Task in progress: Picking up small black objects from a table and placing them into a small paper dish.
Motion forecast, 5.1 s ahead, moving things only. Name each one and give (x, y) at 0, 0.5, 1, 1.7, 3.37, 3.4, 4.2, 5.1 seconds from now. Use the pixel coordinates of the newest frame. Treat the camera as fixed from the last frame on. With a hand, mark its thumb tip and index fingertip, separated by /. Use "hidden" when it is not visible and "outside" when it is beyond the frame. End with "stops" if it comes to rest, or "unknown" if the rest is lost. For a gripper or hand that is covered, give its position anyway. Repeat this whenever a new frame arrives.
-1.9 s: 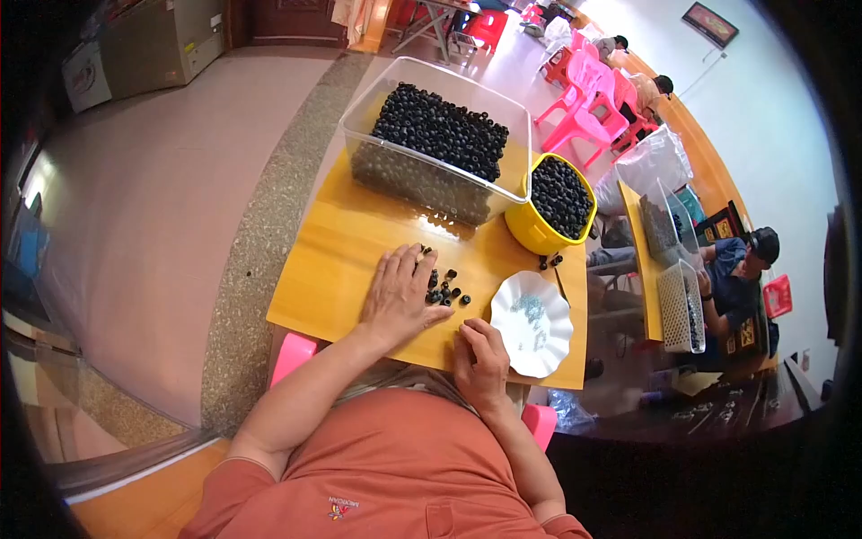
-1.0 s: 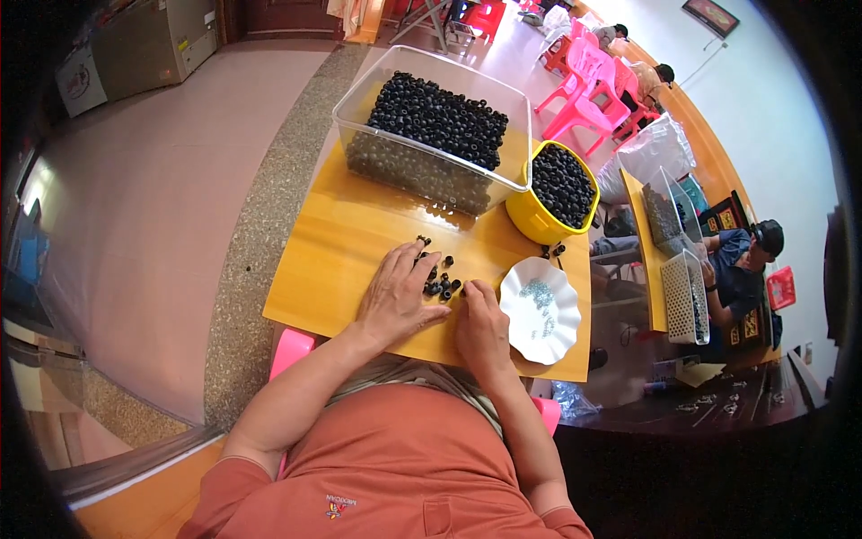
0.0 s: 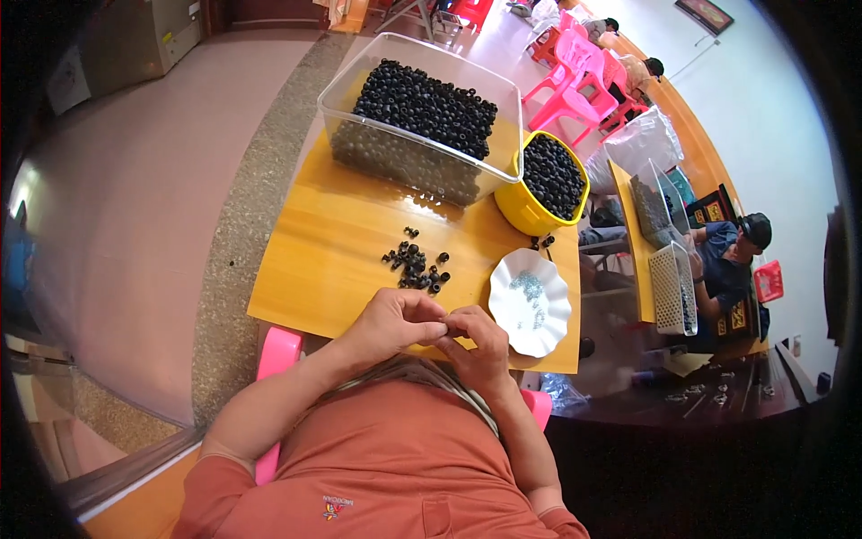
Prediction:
small black plastic cap: (446, 327) (451, 324) (450, 329) (448, 328) (439, 313) (438, 312) (435, 308) (445, 324)
left hand: (442, 325)/(446, 319) (442, 321)/(448, 315) (442, 325)/(446, 316) (441, 326)/(440, 320) (436, 318)/(437, 312) (434, 315)/(434, 309) (432, 311)/(435, 300) (441, 325)/(443, 317)
right hand: (439, 334)/(448, 321) (443, 339)/(446, 321) (445, 340)/(450, 320) (441, 338)/(455, 327) (470, 317)/(471, 315) (470, 313)/(471, 311) (524, 306)/(527, 299) (525, 324)/(523, 318)

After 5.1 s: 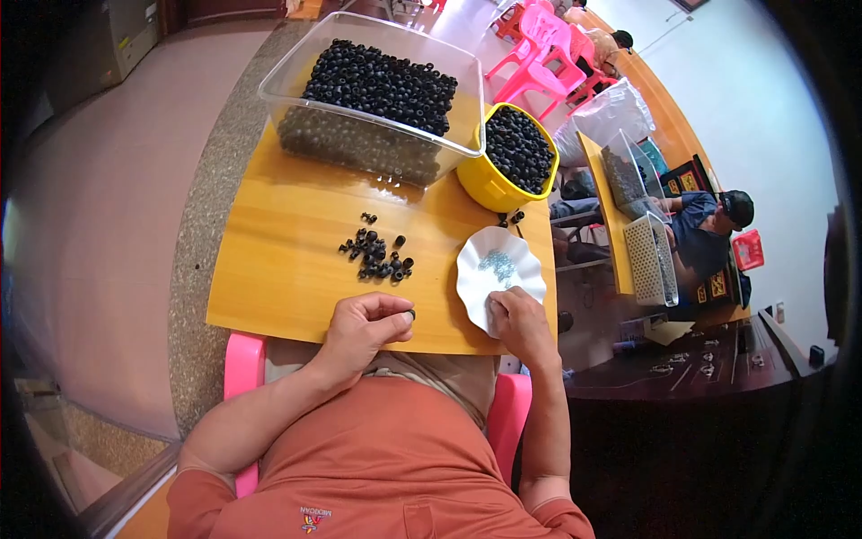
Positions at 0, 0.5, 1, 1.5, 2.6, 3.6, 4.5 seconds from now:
small black plastic cap: (411, 314) (416, 317) (423, 323) (418, 318) (375, 266) (388, 278) (397, 289)
small black plastic insert: hidden hidden hidden hidden (406, 275) (416, 287) (422, 295)
left hand: (407, 316)/(409, 306) (409, 319)/(413, 310) (412, 320)/(419, 314) (408, 316)/(415, 311) (364, 267)/(369, 258) (378, 279)/(381, 272) (388, 288)/(392, 281)
right hand: (499, 306)/(495, 300) (474, 311)/(476, 304) (428, 325)/(428, 320) (420, 329)/(426, 313) (414, 279)/(418, 275) (422, 291)/(419, 284) (425, 298)/(420, 285)

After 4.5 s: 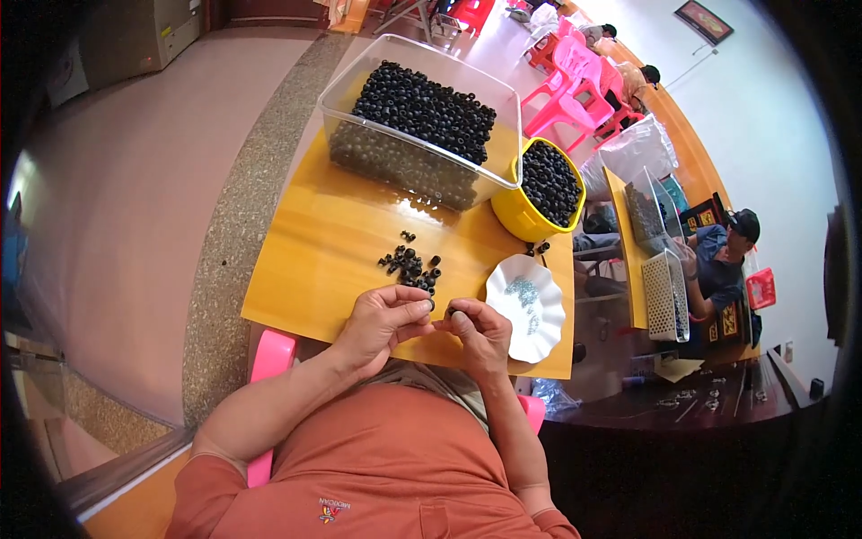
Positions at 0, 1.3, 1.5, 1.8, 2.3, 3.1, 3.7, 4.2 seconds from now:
small black plastic cap: (431, 305) (443, 323) stops
left hand: (423, 303)/(426, 296) (438, 325)/(440, 318) (437, 323)/(440, 316) (436, 322)/(439, 315) (439, 325)/(441, 316) (432, 319)/(435, 312) stops
right hand: (454, 316)/(451, 303) (451, 326)/(448, 318) (450, 324)/(447, 317) (450, 323)/(446, 317) (454, 321)/(447, 321) (446, 322)/(449, 316) (445, 320)/(445, 316) (447, 325)/(450, 310)

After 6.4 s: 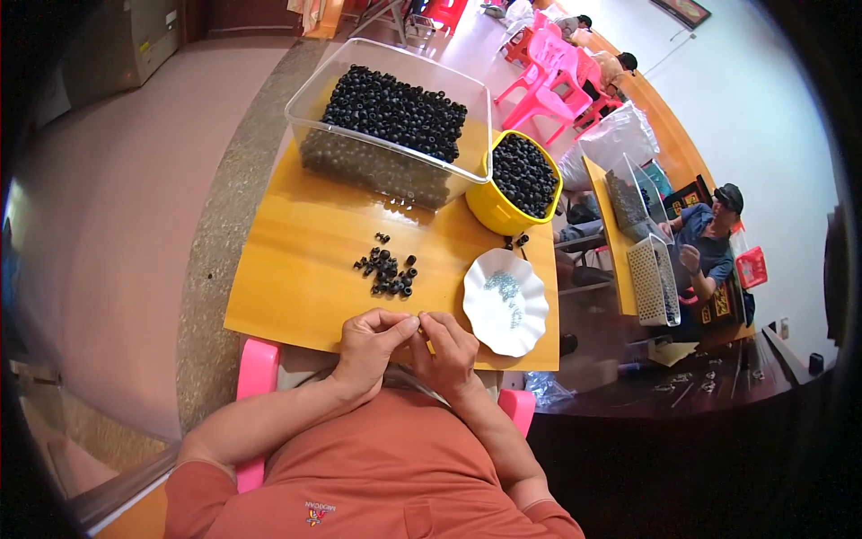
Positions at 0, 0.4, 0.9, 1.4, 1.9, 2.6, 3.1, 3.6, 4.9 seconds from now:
small black plastic cap: (418, 321) (518, 250) (543, 163) hidden hidden hidden hidden hidden hidden
small black plastic cap: (411, 260) (411, 260) (411, 260) (411, 260) (411, 260) (411, 260) (411, 260) (414, 264) (422, 325)
left hand: (411, 320)/(413, 320) (417, 326)/(417, 326) (419, 333)/(418, 333) (427, 338)/(428, 339) (432, 344)/(433, 344) (432, 343)/(432, 344) (431, 341)/(430, 341) (428, 338)/(430, 340) (415, 321)/(419, 315)
right hand: (416, 329)/(423, 315) (514, 260)/(526, 246) (543, 164)/(551, 156) (471, 248)/(472, 235) (424, 284)/(420, 268) (425, 280)/(421, 267) (419, 261)/(412, 261) (422, 264)/(416, 262) (421, 339)/(421, 321)

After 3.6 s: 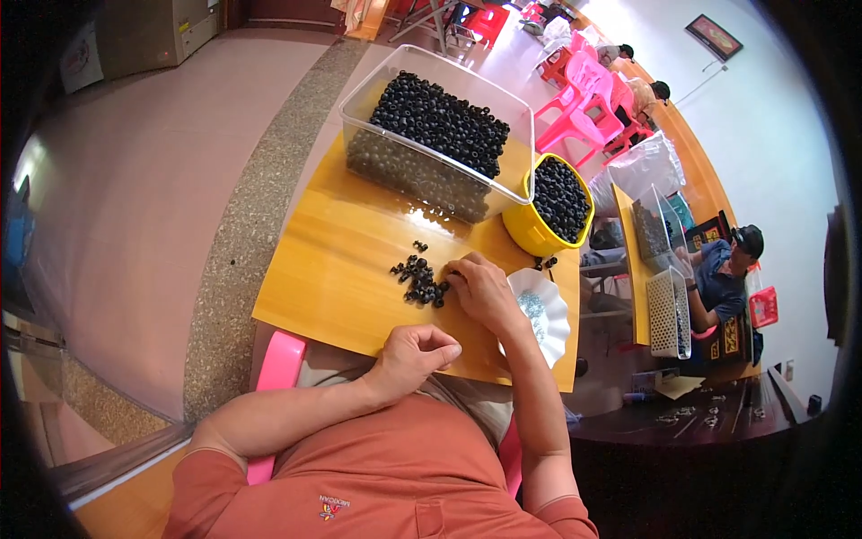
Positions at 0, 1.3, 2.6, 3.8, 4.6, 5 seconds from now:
small black plastic cap: (448, 275) (455, 335) (459, 344) (460, 352) stops
left hand: (456, 348)/(457, 351) (447, 331)/(450, 325) (454, 345)/(455, 334) (451, 349)/(452, 345) (451, 350)/(451, 347) unknown
right hand: (456, 275)/(450, 273) (449, 349)/(451, 331) (451, 358)/(457, 341) (536, 328)/(537, 322) stops

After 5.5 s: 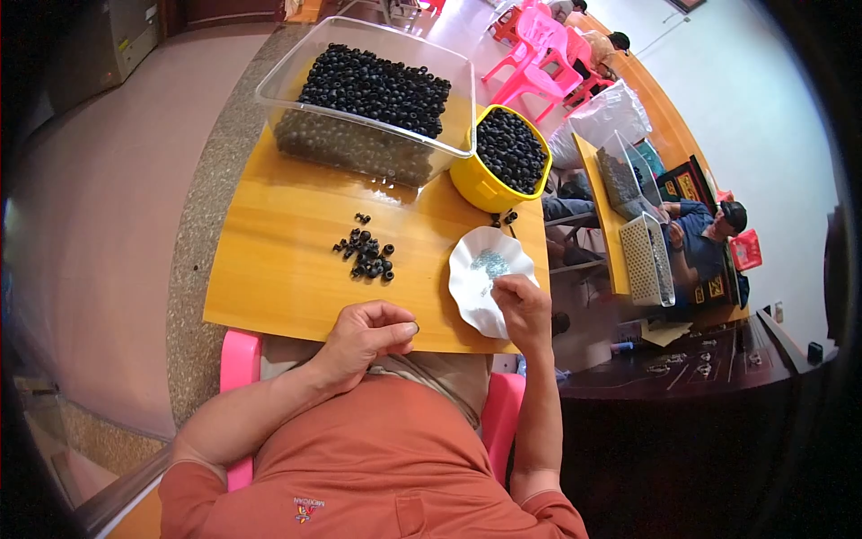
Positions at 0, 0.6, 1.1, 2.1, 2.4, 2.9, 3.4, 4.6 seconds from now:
small black plastic cap: hidden hidden hidden hidden (394, 274) (387, 268) (393, 272) (435, 280)
left hand: (408, 327)/(409, 321) (419, 340)/(419, 333) (415, 338)/(416, 333) (413, 335)/(416, 330) (415, 336)/(418, 333) (417, 337)/(419, 332) (417, 336)/(420, 330) (408, 319)/(408, 317)
right hand: (495, 292)/(498, 285) (431, 341)/(433, 340) (429, 338)/(430, 337) (399, 290)/(402, 275) (399, 282)/(401, 271) (399, 282)/(393, 266) (397, 281)/(401, 270) (443, 280)/(430, 271)

